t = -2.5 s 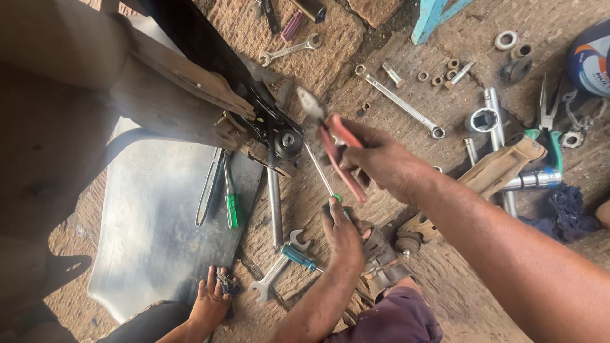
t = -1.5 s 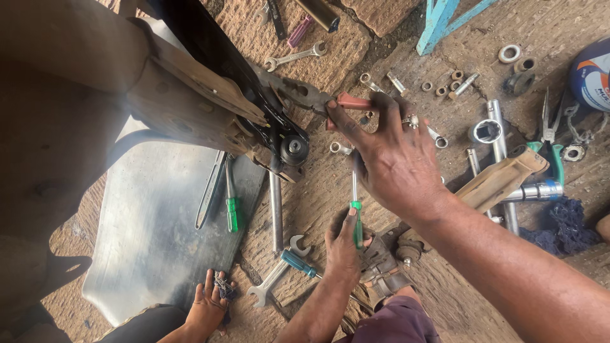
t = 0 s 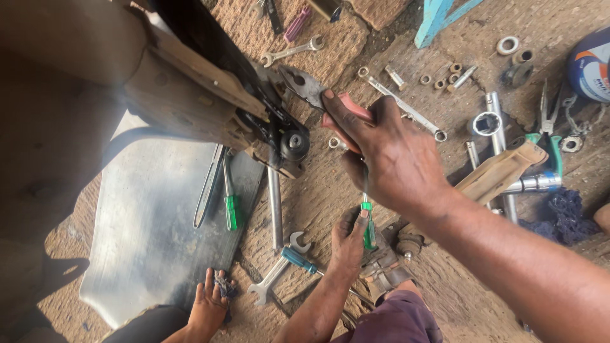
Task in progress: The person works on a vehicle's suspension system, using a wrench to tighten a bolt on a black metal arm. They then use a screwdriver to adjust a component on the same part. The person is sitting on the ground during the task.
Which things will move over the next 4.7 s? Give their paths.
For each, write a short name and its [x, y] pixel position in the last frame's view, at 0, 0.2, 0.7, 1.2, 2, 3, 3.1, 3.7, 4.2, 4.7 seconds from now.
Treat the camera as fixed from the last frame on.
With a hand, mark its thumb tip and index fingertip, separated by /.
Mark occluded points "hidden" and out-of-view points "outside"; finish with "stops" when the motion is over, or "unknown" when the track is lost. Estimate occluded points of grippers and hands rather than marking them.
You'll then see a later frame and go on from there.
red-handled pliers: [327, 103] [326, 102] [333, 89] [327, 103] [328, 109] [332, 144] [333, 142] [330, 134] [330, 124] [438, 216]
green-handled screwdriver: [366, 205] [365, 205] [365, 204] [365, 205] [364, 207] [366, 205] [366, 205] [364, 204] [364, 203] [359, 191]
left hand: [366, 212]/[367, 208] [365, 214]/[367, 210] [364, 215]/[365, 209] [363, 215]/[364, 210] [362, 217]/[361, 212] [364, 213]/[364, 207] [364, 212]/[364, 206] [364, 212]/[365, 208] [364, 212]/[363, 208] [361, 199]/[364, 199]
right hand: [351, 154]/[331, 103] [348, 155]/[328, 97] [356, 147]/[335, 97] [356, 145]/[329, 91] [345, 152]/[318, 108] [342, 167]/[335, 128] [340, 161]/[336, 129] [345, 162]/[335, 116] [329, 156]/[324, 103] [429, 234]/[438, 208]

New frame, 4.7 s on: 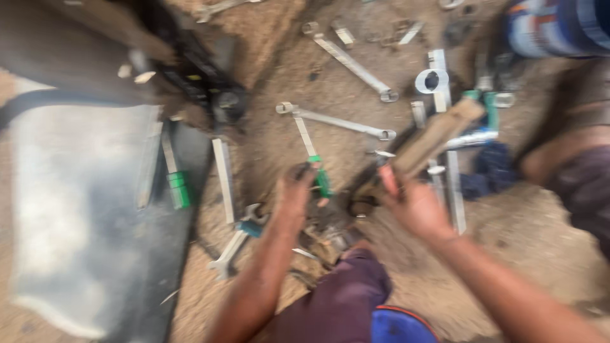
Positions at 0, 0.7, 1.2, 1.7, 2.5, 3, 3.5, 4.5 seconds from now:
red-handled pliers: [388, 176] [364, 195] stops
green-handled screwdriver: [313, 157] [323, 140] stops
dark blue rag: [490, 170] [492, 171] hidden outside outside hidden hidden hidden
left hand: [315, 166]/[319, 166] [248, 151]/[349, 135] [363, 327]/[408, 143] [306, 274]/[408, 193] [315, 187]/[339, 176] [394, 159]/[424, 158] unknown
right hand: [381, 194]/[388, 169] [483, 164]/[490, 148] [447, 299]/[392, 222] [379, 240]/[365, 181] [542, 260]/[425, 255] outside outside [586, 56]/[605, 27]

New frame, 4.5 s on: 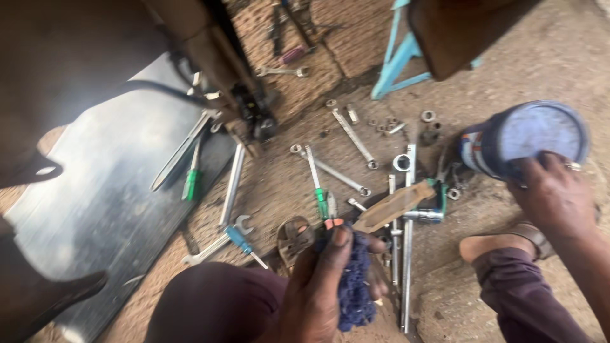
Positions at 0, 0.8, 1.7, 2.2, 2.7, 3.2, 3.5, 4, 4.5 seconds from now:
dark blue rag: [351, 278] [239, 145] [232, 151] [201, 145] [225, 134] [347, 325] outside outside [362, 273]
round blue bucket lid: [543, 139] [533, 148] stops
dusty brown steering knuckle: [243, 136] [245, 129] [244, 126] [232, 126] [238, 109] [226, 142] stops
left hand: [339, 233]/[369, 242] [272, 155]/[219, 102] [261, 151]/[252, 128] [218, 155]/[213, 120] [252, 142]/[222, 110] outside/[349, 255] outside [316, 312]/[384, 222] [314, 237]/[373, 188]
right hand: [509, 184]/[520, 169] [344, 204]/[358, 184] [264, 134]/[288, 129] [269, 144]/[277, 145] [304, 216]/[327, 188] outside/[359, 324] outside outside [353, 319]/[346, 279]

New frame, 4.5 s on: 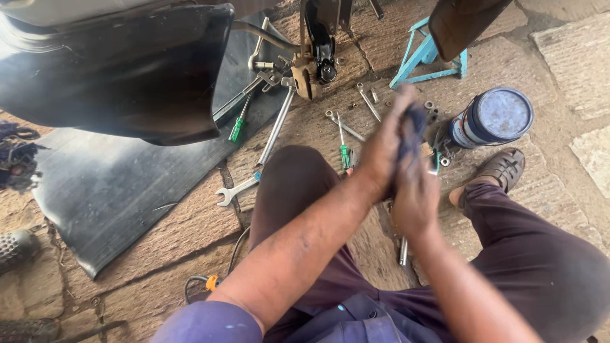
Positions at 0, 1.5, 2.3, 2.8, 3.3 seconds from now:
dark blue rag: [412, 135] [443, 176] [412, 214] [436, 138] [480, 165]
left hand: [395, 95]/[417, 96] [449, 175]/[467, 171] [408, 144]/[433, 144] [444, 155]/[442, 139] [512, 174]/[469, 118]
right hand: [407, 156]/[398, 145] [461, 192]/[461, 177] [430, 205]/[425, 183] [480, 160]/[443, 141] [597, 146]/[513, 100]

